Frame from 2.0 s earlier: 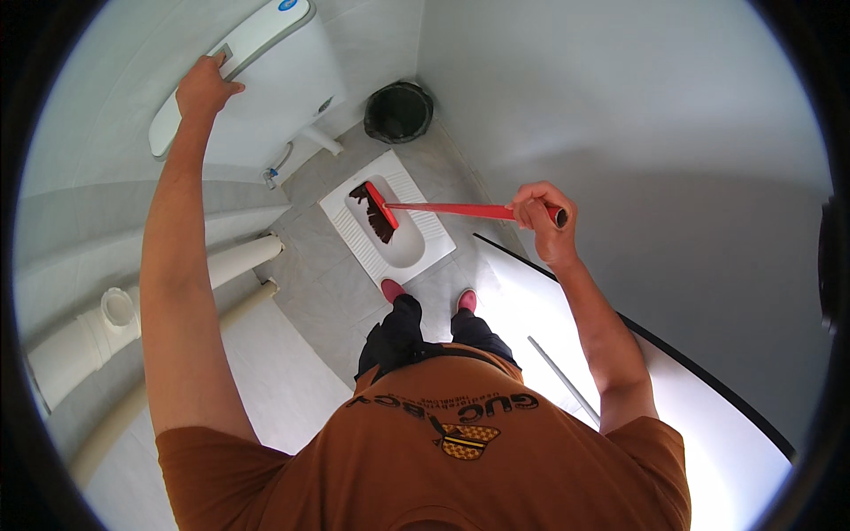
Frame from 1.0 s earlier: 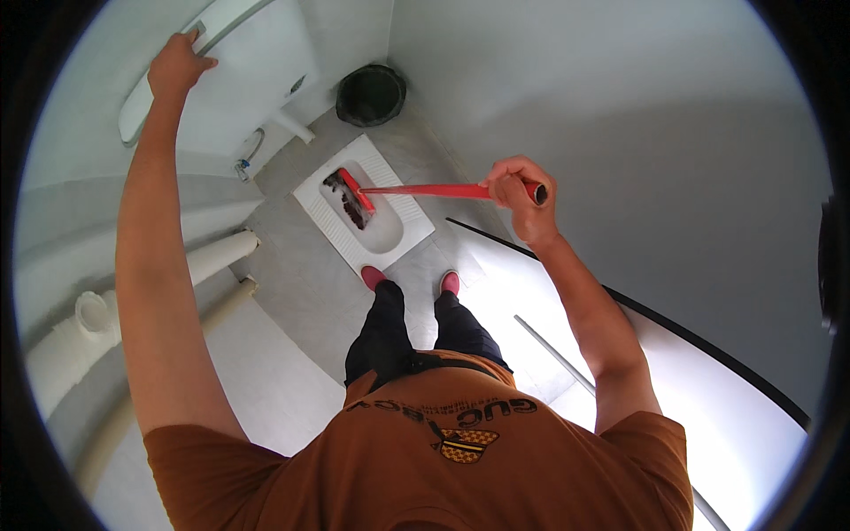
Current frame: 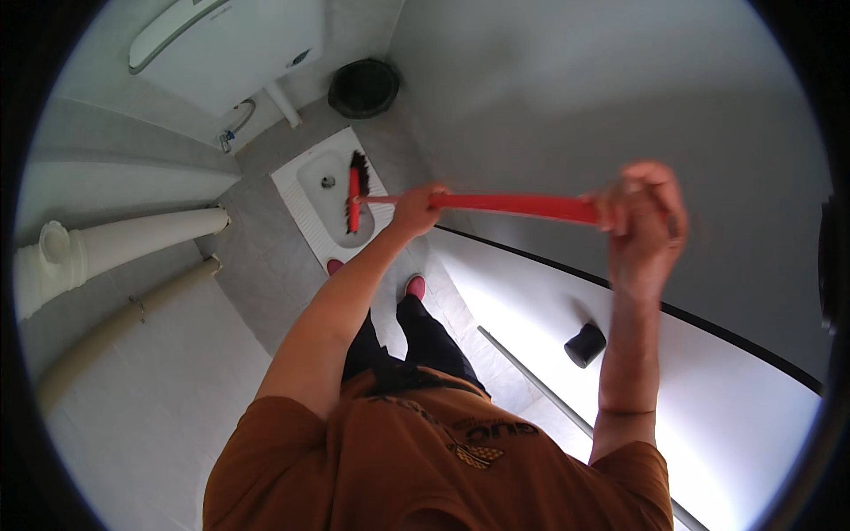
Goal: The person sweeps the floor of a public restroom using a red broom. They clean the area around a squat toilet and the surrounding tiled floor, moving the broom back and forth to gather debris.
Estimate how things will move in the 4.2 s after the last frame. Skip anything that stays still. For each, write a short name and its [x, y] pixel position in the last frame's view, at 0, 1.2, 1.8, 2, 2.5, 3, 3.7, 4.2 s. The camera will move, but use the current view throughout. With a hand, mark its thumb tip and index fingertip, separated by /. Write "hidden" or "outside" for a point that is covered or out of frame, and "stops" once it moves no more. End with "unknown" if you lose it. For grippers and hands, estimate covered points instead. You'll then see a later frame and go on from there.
red broom: [458, 202] [373, 149] [402, 173] [406, 210] [468, 250] [515, 282] [458, 229] [391, 260]
left hand: [439, 206]/[450, 197] [377, 160]/[386, 150] [432, 179]/[434, 169] [427, 212]/[428, 203] [468, 241]/[480, 222] [505, 254]/[512, 242] [462, 204]/[469, 190] [393, 225]/[394, 216]
right hand: [650, 182]/[640, 159] [511, 138]/[481, 129] [594, 194]/[569, 180] [633, 180]/[626, 172] [639, 341]/[641, 347] [664, 379]/[668, 391] [619, 313]/[623, 282] [587, 316]/[578, 303]

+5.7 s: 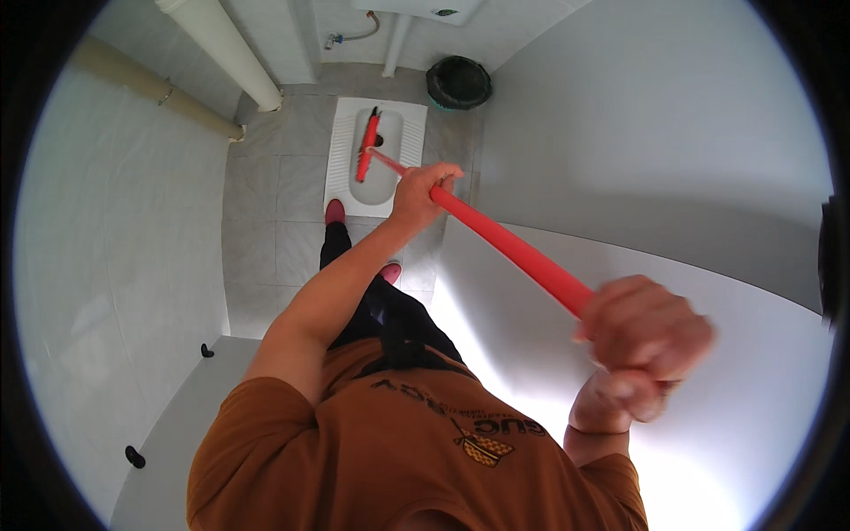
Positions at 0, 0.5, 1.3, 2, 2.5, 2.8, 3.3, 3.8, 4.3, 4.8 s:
red broom: [452, 204] [456, 206] [478, 162] [479, 102] [497, 112] [539, 126] [546, 129] [518, 99] [513, 79] [508, 115]
left hand: [445, 177]/[452, 172] [448, 190]/[452, 186] [464, 178]/[468, 165] [460, 124]/[468, 117] [473, 150]/[483, 143] [522, 169]/[530, 160] [534, 166]/[537, 162] [502, 129]/[508, 122] [497, 109]/[504, 100] [489, 161]/[495, 152]
right hand: [625, 338]/[642, 342] [602, 305]/[603, 302] [701, 234]/[714, 239] [679, 148]/[684, 109] [650, 130]/[664, 94] [735, 157]/[754, 120] [742, 167]/[769, 115] [701, 135]/[707, 90] [714, 130]/[717, 98] [684, 129]/[691, 105]

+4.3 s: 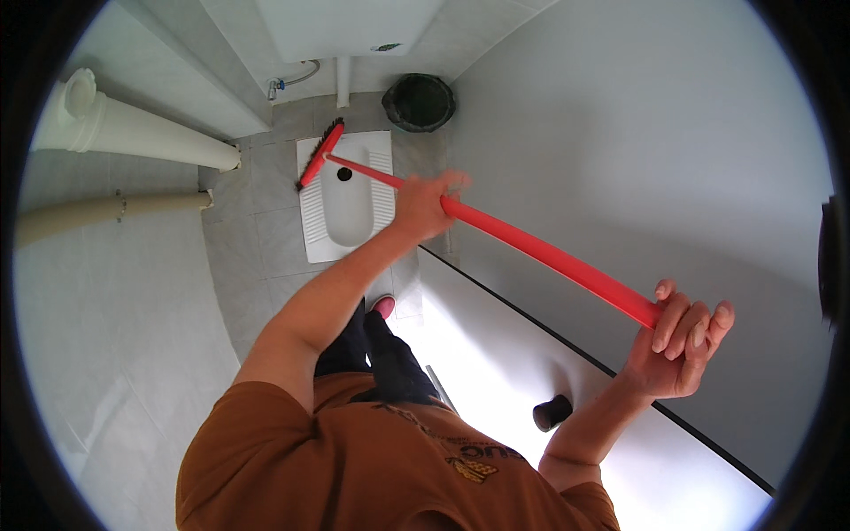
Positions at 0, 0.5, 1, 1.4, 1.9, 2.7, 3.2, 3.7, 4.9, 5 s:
red broom: [462, 211] [461, 243] [429, 246] [412, 231] [415, 226] [432, 261] [499, 338] [504, 382] [420, 398] [424, 398]
left hand: [455, 195]/[463, 184] [456, 245]/[461, 234] [427, 232]/[430, 229] [408, 211]/[411, 206] [410, 209]/[413, 206] [427, 230]/[432, 227] [500, 291]/[506, 287] [500, 329]/[504, 331] [403, 349]/[405, 345] [410, 354]/[412, 350]
right hand: [690, 339]/[716, 297] [645, 356]/[669, 325] [585, 309]/[595, 282] [497, 297]/[496, 263] [508, 283]/[497, 257] [660, 364]/[677, 359] [625, 492]/[630, 505] [624, 510]/[634, 514] [545, 463]/[537, 475] [539, 465]/[530, 476]

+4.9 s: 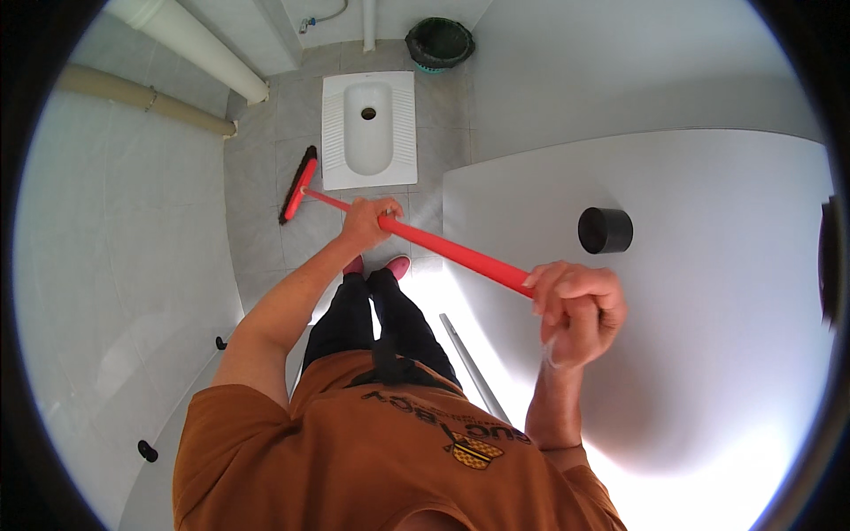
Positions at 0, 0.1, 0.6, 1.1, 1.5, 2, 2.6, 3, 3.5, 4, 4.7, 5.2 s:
red broom: [401, 230] [408, 235] [379, 209] [448, 224] [456, 210] [464, 199] [455, 192] [468, 161] [445, 191] [434, 179] [444, 171] [503, 167]
left hand: [399, 222]/[401, 215] [407, 232]/[409, 226] [386, 209]/[388, 202] [462, 230]/[469, 222] [452, 209]/[461, 203] [459, 201]/[469, 196] [460, 191]/[462, 184] [473, 181]/[479, 172] [453, 207]/[458, 198] [465, 185]/[465, 175] [464, 168]/[473, 150] [508, 156]/[516, 144]
right hand: [584, 292]/[574, 293] [575, 293]/[562, 293] [552, 285]/[534, 289] [550, 316]/[547, 356] [581, 309]/[564, 311] [573, 282]/[557, 282] [537, 258]/[512, 252] [667, 258]/[660, 250] [665, 320]/[665, 331] [547, 331]/[533, 354] [522, 236]/[527, 209] [673, 258]/[697, 213]

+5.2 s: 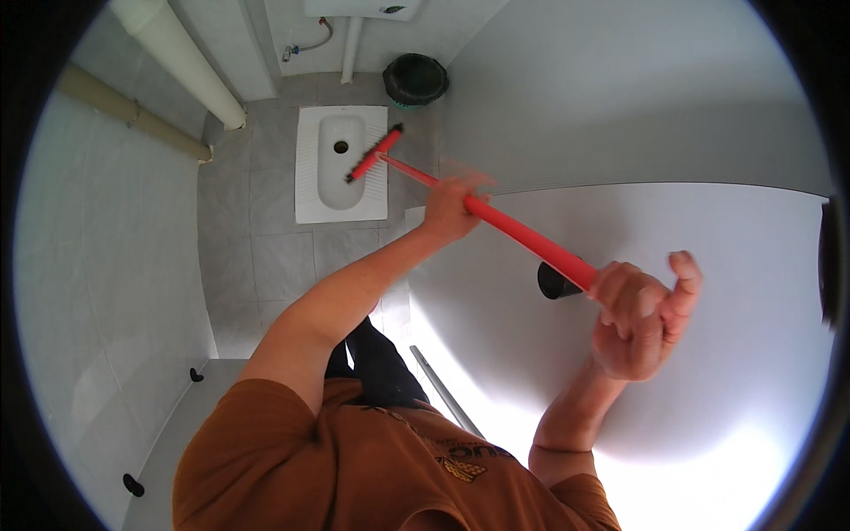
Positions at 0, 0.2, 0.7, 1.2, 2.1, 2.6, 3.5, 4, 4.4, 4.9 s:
red broom: [485, 211] [491, 201] [501, 150] [485, 93] [428, 103] [388, 103] [392, 103] [402, 76] [414, 72] [412, 56]
left hand: [483, 195]/[491, 184] [484, 194]/[492, 187] [506, 181]/[513, 165] [491, 142]/[500, 128] [433, 147]/[438, 138] [397, 137]/[399, 134] [396, 134]/[399, 127] [416, 119]/[419, 108] [425, 125]/[433, 110] [417, 111]/[432, 101]
right hand: [640, 290]/[660, 253] [599, 236]/[611, 209] [744, 219]/[767, 187] [722, 83]/[719, 54] [558, 68]/[550, 55] [448, 75]/[433, 54] [444, 80]/[427, 68] [560, 21]/[574, 36] [596, 13]/[609, 30] outside

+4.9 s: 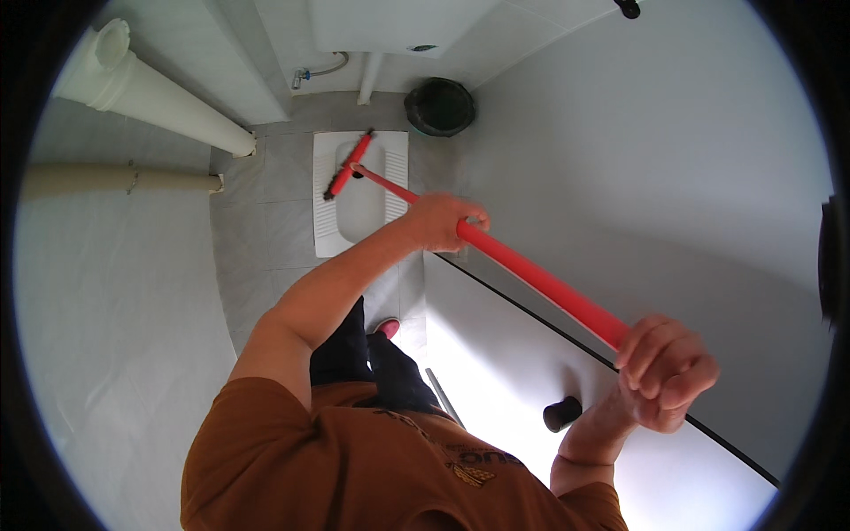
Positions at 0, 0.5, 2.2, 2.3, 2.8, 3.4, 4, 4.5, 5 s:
red broom: [474, 235] [455, 220] [501, 255] [506, 259] [516, 328] [525, 349] [532, 337] [522, 328] [491, 293]
left hand: [461, 234]/[478, 223] [444, 218]/[449, 211] [486, 246]/[493, 235] [490, 247]/[498, 237] [492, 320]/[507, 315] [505, 329]/[513, 324] [507, 320]/[512, 314] [499, 315]/[509, 310] [466, 275]/[478, 269]
right hand: [672, 372]/[664, 401] [608, 307]/[600, 317] [647, 333]/[640, 334] [657, 345]/[651, 349] [659, 404]/[648, 399] [624, 442]/[619, 444] [610, 435]/[602, 437] [597, 432]/[589, 434] [565, 391]/[554, 396]

